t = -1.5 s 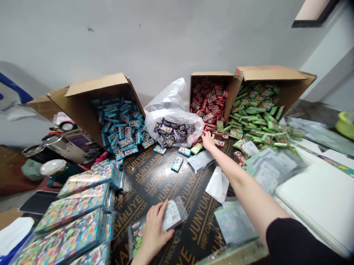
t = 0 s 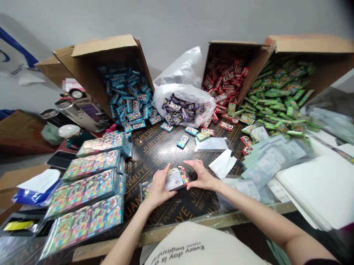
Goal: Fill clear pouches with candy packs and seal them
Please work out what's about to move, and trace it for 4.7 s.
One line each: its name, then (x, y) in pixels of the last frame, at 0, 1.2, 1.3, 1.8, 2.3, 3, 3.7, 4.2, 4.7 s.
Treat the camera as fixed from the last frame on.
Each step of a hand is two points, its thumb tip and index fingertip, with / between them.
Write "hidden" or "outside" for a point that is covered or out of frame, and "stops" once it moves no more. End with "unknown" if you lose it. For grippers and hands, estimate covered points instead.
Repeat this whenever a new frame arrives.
clear pouch with printed card: (165, 182) (152, 191) (152, 191) (159, 186) (159, 186) (186, 186) (189, 199) (194, 200) (195, 200)
green candy pack: (202, 136) (183, 174) (183, 176) (170, 179) (188, 166) (182, 165) hidden hidden hidden
left hand: (174, 191)/(170, 165) (183, 177)/(183, 183) (181, 177)/(181, 181) (176, 171)/(177, 173) (179, 185)/(174, 169) (181, 176)/(177, 167) (182, 174)/(181, 173) (186, 180)/(185, 181) (188, 180)/(187, 178)
right hand: (187, 194)/(182, 166) (187, 180)/(184, 160) (189, 187)/(183, 164) (186, 187)/(186, 170) (188, 178)/(187, 159) (190, 158)/(193, 152) (192, 170)/(190, 169) (195, 175)/(192, 174) (194, 175)/(193, 175)

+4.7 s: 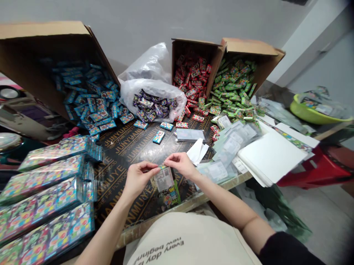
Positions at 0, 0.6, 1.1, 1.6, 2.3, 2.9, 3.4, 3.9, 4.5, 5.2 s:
clear pouch with printed card: (167, 187) (168, 188) (160, 185) (151, 170) (151, 170) (151, 170) (162, 186) (164, 192) (170, 199) (170, 197)
white tissue: (197, 152) (197, 152) (190, 152) (157, 177) (171, 192) (181, 198) hidden hidden hidden hidden
left hand: (160, 170)/(159, 169) (161, 175)/(161, 175) (150, 166)/(148, 163) (155, 172)/(155, 164) (168, 174)/(163, 181) (177, 180)/(175, 186) (153, 174)/(147, 165) (154, 167)/(151, 166) (164, 175)/(163, 176) (163, 175)/(168, 172)
right hand: (165, 164)/(165, 165) (169, 170)/(165, 169) (192, 149)/(193, 139) (163, 176)/(159, 162) (178, 164)/(174, 160) (190, 172)/(200, 148) unknown

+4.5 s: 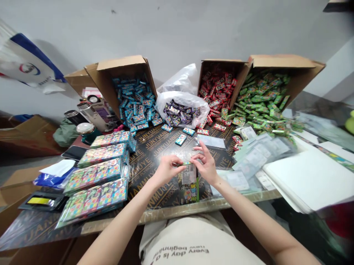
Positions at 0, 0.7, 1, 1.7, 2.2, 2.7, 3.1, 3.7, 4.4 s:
clear pouch with printed card: (189, 182) (190, 180) (189, 179) (188, 179) (188, 182) (181, 153) (185, 180) (186, 179) (190, 178)
left hand: (186, 165)/(184, 166) (185, 166)/(188, 164) (184, 166)/(187, 163) (183, 166)/(184, 167) (187, 166)/(185, 167) (161, 159)/(162, 159) (183, 167)/(184, 160) (184, 165)/(184, 167) (186, 169)/(189, 169)
right hand: (193, 159)/(201, 141) (194, 161)/(197, 145) (192, 159)/(198, 137) (188, 160)/(193, 137) (185, 162)/(193, 140) (199, 152)/(210, 142) (186, 169)/(186, 143) (194, 161)/(193, 146) (198, 154)/(198, 152)

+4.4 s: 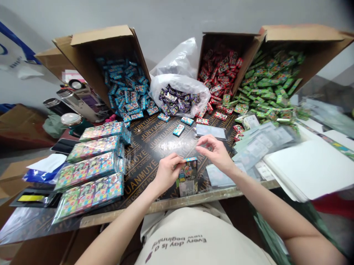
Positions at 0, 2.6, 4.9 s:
white cardboard sheet: (310, 165) (320, 158) (143, 188)
right hand: (197, 149)/(197, 147) outside (231, 107)/(240, 87)

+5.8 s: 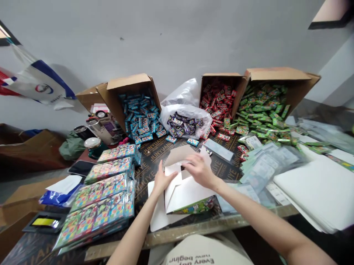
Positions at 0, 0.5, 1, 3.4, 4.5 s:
printed display box with white lid: (187, 185) (187, 188) (188, 192) (193, 179) (193, 179)
stack of filled candy pouches: (93, 216) (93, 216) (93, 216) (109, 228) (148, 207)
left hand: (176, 172)/(162, 160) (168, 172)/(167, 166) (177, 178)/(171, 170) (86, 238)/(93, 222) (141, 229)/(132, 193)
right hand: (193, 169)/(190, 166) (192, 164)/(187, 157) (192, 181)/(186, 162) unknown

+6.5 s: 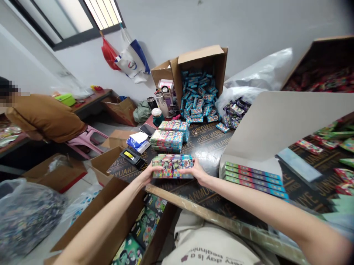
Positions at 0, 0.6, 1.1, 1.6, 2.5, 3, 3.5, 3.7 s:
printed display box with white lid: (252, 171) (252, 171) (252, 171) (252, 171) (252, 171) (260, 193) (243, 169) (242, 168)
stack of filled candy pouches: (253, 180) (253, 180) (253, 180) (253, 180) (253, 180) (253, 180) (248, 180) (243, 178)
stack of filled candy pouches: (173, 166) (183, 175) (244, 144) (266, 165) (256, 173) (255, 176) (242, 157) (240, 155)
left hand: (164, 169)/(165, 160) (175, 191)/(170, 160) unknown
right hand: (182, 171)/(189, 160) (187, 196)/(179, 164) (257, 182)/(258, 124) (263, 181)/(258, 148) (252, 190)/(238, 160) (259, 182)/(258, 163) (272, 154)/(273, 147) (335, 170)/(279, 165)

